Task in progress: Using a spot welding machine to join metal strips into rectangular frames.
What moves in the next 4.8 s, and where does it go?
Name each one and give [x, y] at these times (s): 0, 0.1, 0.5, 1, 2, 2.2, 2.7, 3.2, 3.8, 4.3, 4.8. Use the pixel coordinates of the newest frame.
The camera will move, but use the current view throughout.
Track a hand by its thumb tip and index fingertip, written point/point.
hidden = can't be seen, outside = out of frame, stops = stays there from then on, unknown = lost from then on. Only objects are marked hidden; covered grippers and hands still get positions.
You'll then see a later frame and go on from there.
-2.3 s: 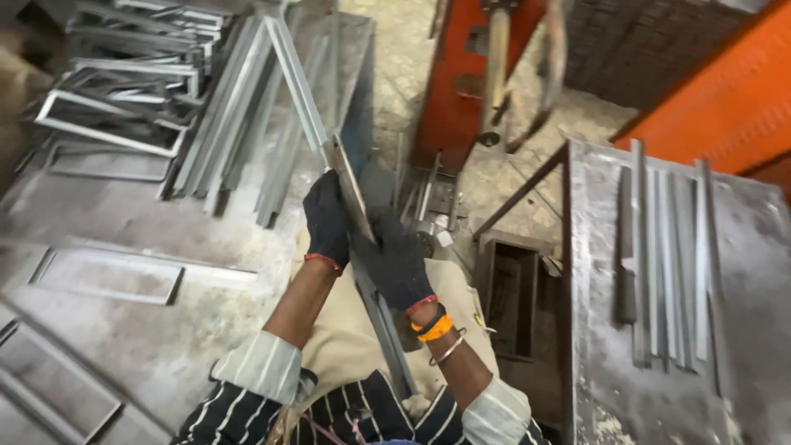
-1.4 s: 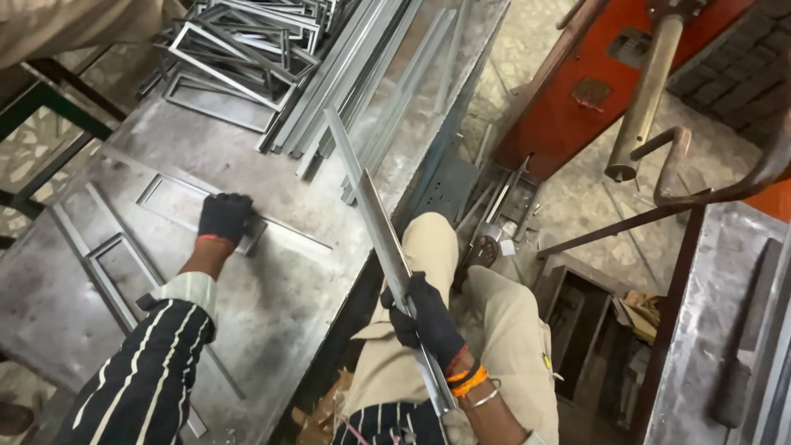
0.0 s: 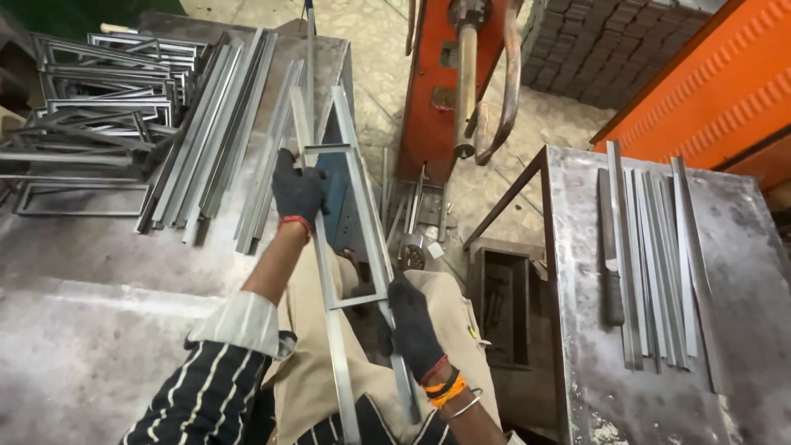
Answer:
flat metal gauge plate with rod: [383, 247] [392, 248] [445, 219] [510, 216] hidden hidden hidden hidden hidden [332, 262] [301, 292]
long metal angle strip: [374, 247] [384, 249] [442, 247] [515, 224] [520, 192] [530, 168] [525, 125] [508, 239] [500, 270] [295, 255] [101, 374]
rectangular metal frame with side strip: [344, 225] [353, 227] [427, 221] [526, 193] [530, 141] [540, 106] [522, 76] [499, 206] [489, 239] [252, 237] [59, 391]
left hand: [311, 171]/[304, 148] [320, 170]/[314, 148] [390, 237]/[376, 198] [456, 209]/[446, 158] [465, 171]/[474, 178] [470, 154]/[475, 163] [478, 117]/[478, 121] [445, 228]/[451, 242] [439, 252]/[446, 264] [266, 248]/[268, 249] [86, 382]/[20, 416]
right hand: [396, 293]/[398, 280] [403, 284]/[390, 297] [450, 310]/[447, 297] [509, 265]/[483, 277] [515, 224]/[486, 244] [523, 208]/[488, 224] [524, 164]/[504, 180] [483, 296]/[482, 273] [478, 320]/[462, 311] [350, 315]/[368, 323] [322, 314]/[314, 328]

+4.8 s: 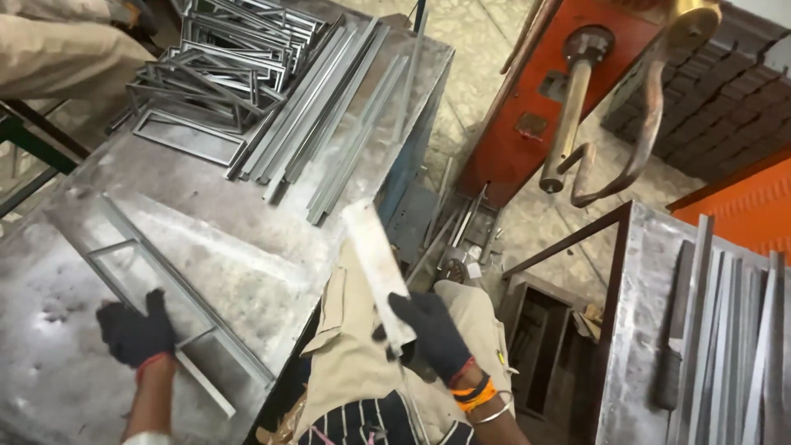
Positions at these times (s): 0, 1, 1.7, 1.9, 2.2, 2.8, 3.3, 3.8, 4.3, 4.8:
flat metal gauge plate with rod: [378, 272] [466, 281] [483, 222] [518, 200] [511, 211] [386, 237] [388, 259] [435, 256] [461, 257] [460, 243]
long metal angle strip: [185, 290] [116, 335] hidden hidden hidden hidden hidden hidden hidden hidden
rectangular metal frame with side strip: [151, 294] [69, 337] hidden hidden hidden hidden hidden hidden hidden hidden
long metal angle strip: hidden [354, 193] [477, 190] [500, 205] [495, 217] [378, 264] [384, 283] [429, 281] [450, 277] [451, 268]
rectangular metal frame with side strip: hidden hidden [193, 246] [193, 246] [193, 246] [193, 246] [175, 246] [242, 254] [297, 189] [427, 205]
left hand: [158, 292]/[103, 304] [340, 259]/[353, 246] [458, 237]/[463, 248] [469, 279]/[470, 293] [457, 220]/[467, 235] [363, 201]/[381, 219] [255, 258]/[217, 245] [273, 242]/[266, 229] [284, 213]/[276, 194] [400, 154]/[394, 124]
right hand: [394, 299]/[380, 310] [463, 314]/[463, 290] [473, 255]/[488, 251] [498, 230]/[517, 214] [493, 248]/[508, 232] [412, 288]/[383, 316] [414, 292]/[385, 327] [454, 296]/[423, 323] [476, 295]/[442, 322] [464, 309]/[429, 326]

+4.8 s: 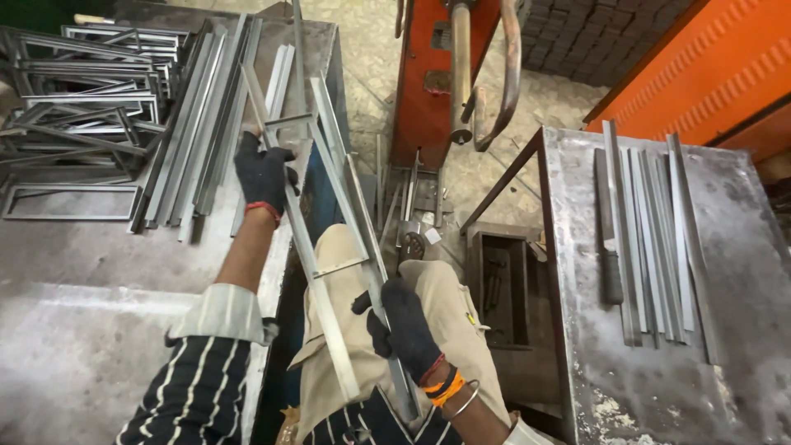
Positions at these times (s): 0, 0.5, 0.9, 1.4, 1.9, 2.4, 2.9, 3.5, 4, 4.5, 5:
flat metal gauge plate with rod: [365, 220] [405, 216] hidden hidden hidden hidden hidden hidden hidden hidden hidden
long metal angle strip: [365, 247] [407, 232] [493, 239] [567, 211] [552, 201] [552, 158] [538, 84] [547, 163] [531, 236] [561, 202] [541, 86]
rectangular metal frame with side strip: [313, 195] [370, 206] [454, 206] [538, 169] [516, 175] [530, 119] [530, 34] [531, 121] [498, 202] [538, 168] [531, 38]
left hand: [284, 151]/[269, 123] [334, 144]/[345, 153] [413, 215]/[395, 166] [454, 187]/[445, 135] [449, 208]/[438, 158] [449, 174]/[452, 167] [457, 103]/[460, 107] [447, 168]/[453, 152] [426, 237]/[432, 224] [450, 202]/[454, 201] [463, 89]/[464, 92]
right hand: [388, 281]/[362, 310] [418, 279]/[411, 269] [458, 297]/[440, 320] [502, 260]/[476, 293] [494, 292]/[469, 325] [500, 224]/[466, 241] [507, 145]/[488, 159] [495, 228]/[476, 236] [471, 308]/[468, 282] [501, 256]/[493, 234] [523, 126]/[503, 161]

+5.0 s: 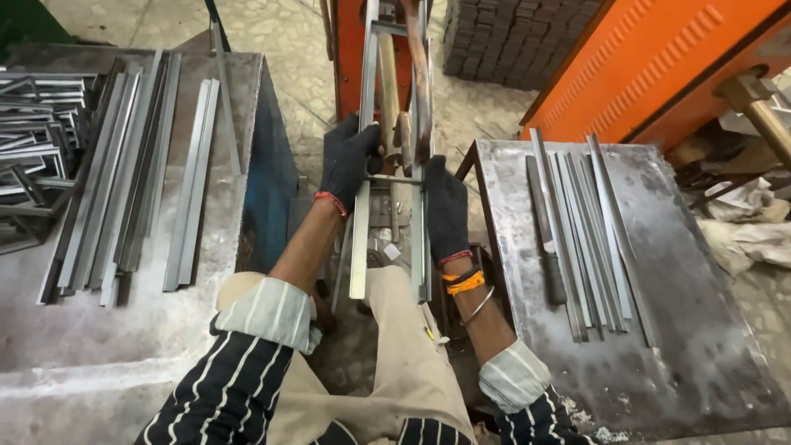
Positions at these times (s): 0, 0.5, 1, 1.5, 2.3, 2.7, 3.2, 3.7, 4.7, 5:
flat metal gauge plate with rod: hidden hidden [317, 275] [226, 370] [277, 281] [314, 289] [314, 294] [310, 295] [282, 248] [285, 199]
long metal angle strip: [420, 142] [412, 157] [285, 357] [96, 364] outside outside hidden hidden hidden hidden
rectangular metal frame with side strip: [393, 103] [382, 114] [248, 327] [47, 365] outside outside hidden hidden hidden hidden
long metal angle strip: hidden hidden hidden hidden hidden [179, 180] [182, 182] [148, 184] [259, 221] [280, 202]
left hand: [376, 125]/[378, 127] [374, 130]/[376, 135] [269, 320]/[266, 295] [105, 357]/[98, 360] [131, 337]/[115, 330] [185, 273]/[172, 273] [190, 277]/[172, 273] [162, 257]/[144, 275] [277, 258]/[270, 244] [304, 283]/[309, 274]
right hand: [437, 158]/[425, 192] [434, 172]/[422, 201] [313, 314]/[308, 326] [263, 384]/[278, 378] [279, 318]/[270, 291] [318, 314]/[311, 300] [317, 316]/[312, 306] [314, 319]/[310, 312] [290, 285]/[306, 278] [282, 233]/[295, 210]

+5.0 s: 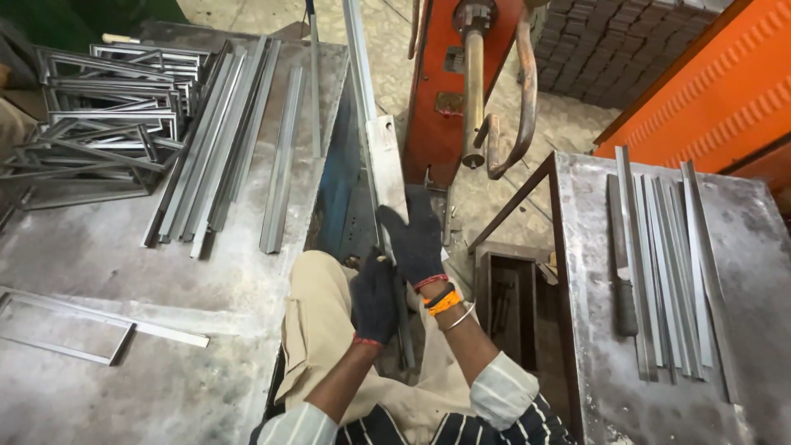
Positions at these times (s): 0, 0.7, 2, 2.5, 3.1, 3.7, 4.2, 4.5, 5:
flat metal gauge plate with rod: [388, 176] [309, 239] [337, 256] [345, 238] [411, 222] hidden hidden hidden hidden
long metal angle strip: [377, 179] [317, 265] [338, 280] [345, 263] [405, 238] [510, 246] [514, 222] [518, 228] [517, 203]
rectangular metal frame with side strip: [62, 325] [62, 325] [176, 342] [242, 204] [378, 211] [513, 213] [517, 193] [524, 197] [540, 150]
left hand: [382, 260]/[386, 253] [291, 217]/[308, 228] [176, 321]/[173, 316] [226, 201]/[212, 172] [350, 192]/[347, 168] [457, 218]/[453, 176] [461, 206]/[457, 167] [467, 209]/[455, 168] [474, 166]/[477, 168]
right hand: [380, 207]/[394, 188] [338, 287]/[328, 277] [368, 286]/[349, 324] [368, 283]/[352, 314] [422, 283]/[413, 289] [514, 304]/[482, 335] [519, 284]/[489, 315] [524, 288]/[482, 300] [535, 227]/[498, 244]

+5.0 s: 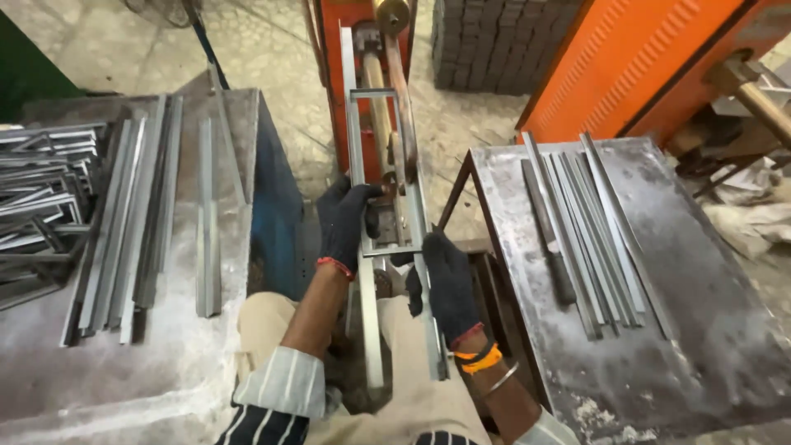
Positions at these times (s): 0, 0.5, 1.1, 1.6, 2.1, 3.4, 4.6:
flat metal gauge plate with rod: hidden hidden hidden hidden hidden [293, 333] [296, 317]
long metal angle strip: [417, 210] [404, 145] [411, 171] [415, 269] [412, 284] [97, 414] hidden
rectangular metal frame with side strip: [383, 171] [370, 107] [380, 138] [382, 243] [380, 259] outside hidden
left hand: [371, 185]/[376, 185] [359, 120]/[362, 124] [365, 151]/[371, 153] [369, 260]/[376, 249] [361, 278]/[370, 276] outside [206, 305]/[192, 303]
right hand: [433, 230]/[408, 253] [416, 159]/[401, 184] [426, 198]/[415, 227] [428, 329]/[408, 356] [426, 353]/[408, 369] [301, 347]/[304, 375] [300, 343]/[292, 338]

